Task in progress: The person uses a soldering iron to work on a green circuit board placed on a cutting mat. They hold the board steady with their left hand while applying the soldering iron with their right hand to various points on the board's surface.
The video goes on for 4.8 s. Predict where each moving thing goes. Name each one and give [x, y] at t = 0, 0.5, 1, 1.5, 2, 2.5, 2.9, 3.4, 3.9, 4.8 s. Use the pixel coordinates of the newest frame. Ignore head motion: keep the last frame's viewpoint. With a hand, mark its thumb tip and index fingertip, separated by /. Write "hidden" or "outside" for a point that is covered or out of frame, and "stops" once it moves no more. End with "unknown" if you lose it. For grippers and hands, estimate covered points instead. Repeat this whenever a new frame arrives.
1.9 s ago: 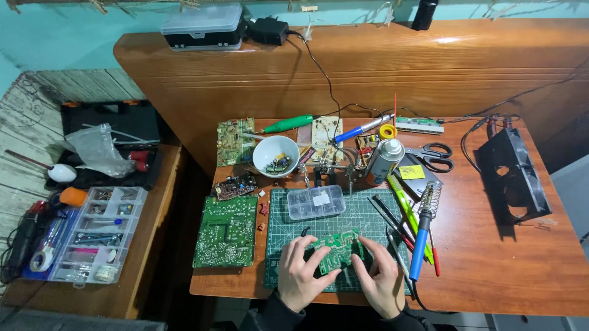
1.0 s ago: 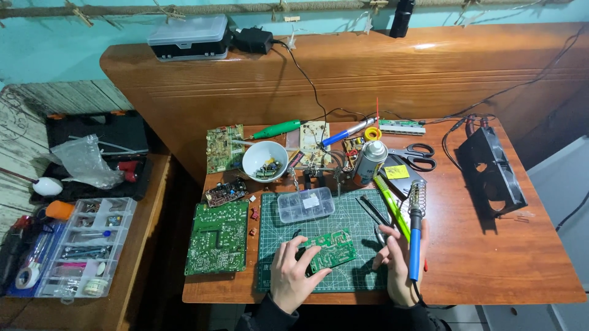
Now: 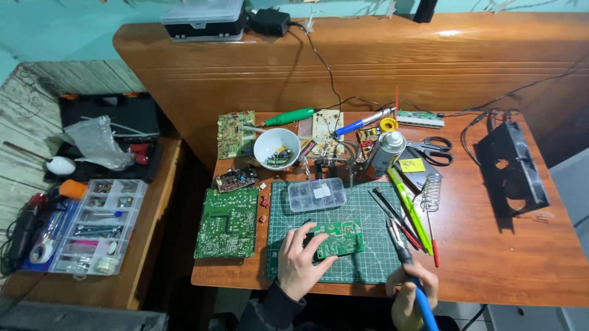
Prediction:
blue-handled soldering iron with black collar: [412, 274] [397, 258] [384, 251] [379, 251] [367, 254] [370, 254] [365, 255] stops
left hand: [335, 255]/[325, 236] [332, 258]/[324, 238] [331, 252]/[321, 230] [331, 252]/[310, 250] [327, 250]/[311, 255] [329, 252]/[313, 253] stops
right hand: [411, 282]/[405, 267] [393, 256]/[383, 232] [379, 245]/[381, 243] [372, 247]/[378, 249] [358, 255]/[363, 255] [363, 253]/[366, 253] [356, 256]/[362, 253] [355, 254]/[361, 255] stops

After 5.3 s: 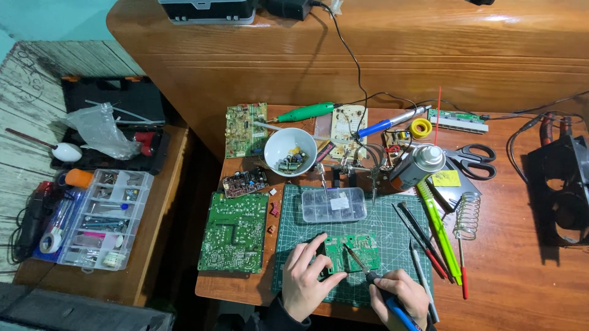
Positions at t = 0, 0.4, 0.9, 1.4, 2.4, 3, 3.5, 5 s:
right hand: [370, 284]/[377, 289] [374, 285]/[379, 290] [376, 286]/[383, 290] [381, 287]/[386, 293] [377, 287]/[384, 291] [373, 287]/[381, 292] [376, 286]/[382, 290] [385, 285]/[387, 288]

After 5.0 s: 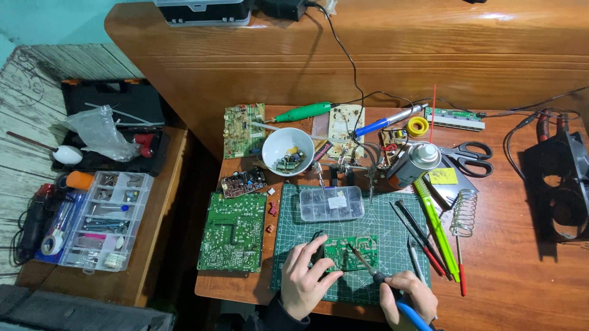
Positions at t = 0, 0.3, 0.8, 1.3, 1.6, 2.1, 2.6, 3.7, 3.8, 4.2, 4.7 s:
blue-handled soldering iron with black collar: [388, 287] [389, 287] [389, 288] [387, 288] [384, 288] [386, 287] [391, 282] [384, 290] [383, 291] [394, 289] [394, 297]
right hand: [382, 282]/[385, 285] [383, 283]/[386, 283] [384, 284]/[387, 286] [381, 285]/[385, 285] [378, 284]/[382, 286] [381, 286]/[385, 285] [383, 282]/[393, 276] [377, 285]/[381, 293] [375, 288]/[379, 295] [392, 284]/[395, 287] [395, 291]/[394, 298]

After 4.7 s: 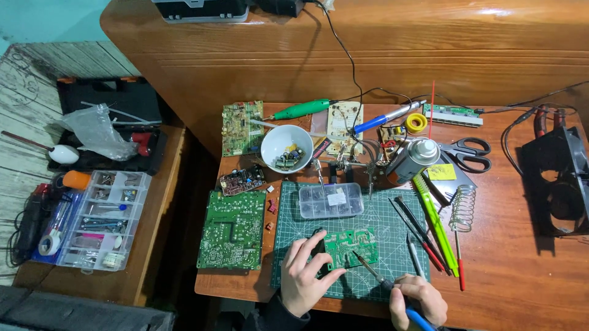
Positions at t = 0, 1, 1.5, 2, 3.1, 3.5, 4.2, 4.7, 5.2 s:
left hand: [343, 267]/[328, 264] [342, 266]/[328, 263] [343, 266]/[329, 261] [342, 266]/[329, 261] [343, 265]/[331, 258] [344, 266]/[331, 257] [344, 265]/[329, 256] [343, 265]/[331, 258] [344, 264]/[332, 248]

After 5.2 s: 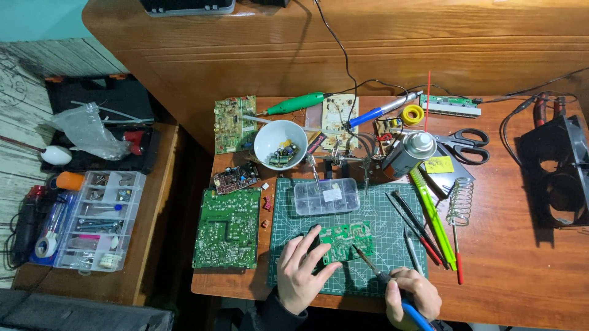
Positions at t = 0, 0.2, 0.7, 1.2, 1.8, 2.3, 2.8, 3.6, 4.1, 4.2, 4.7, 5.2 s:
blue-handled soldering iron with black collar: [392, 287] [392, 288] [393, 288] [393, 289] [392, 288] [394, 289] [404, 286] stops
right hand: [392, 278]/[391, 289] [392, 277]/[391, 289] [395, 279]/[394, 290] [394, 280]/[393, 289] [390, 278]/[391, 289] [393, 279]/[392, 288] [391, 285]/[399, 278] [391, 274]/[397, 285] stops

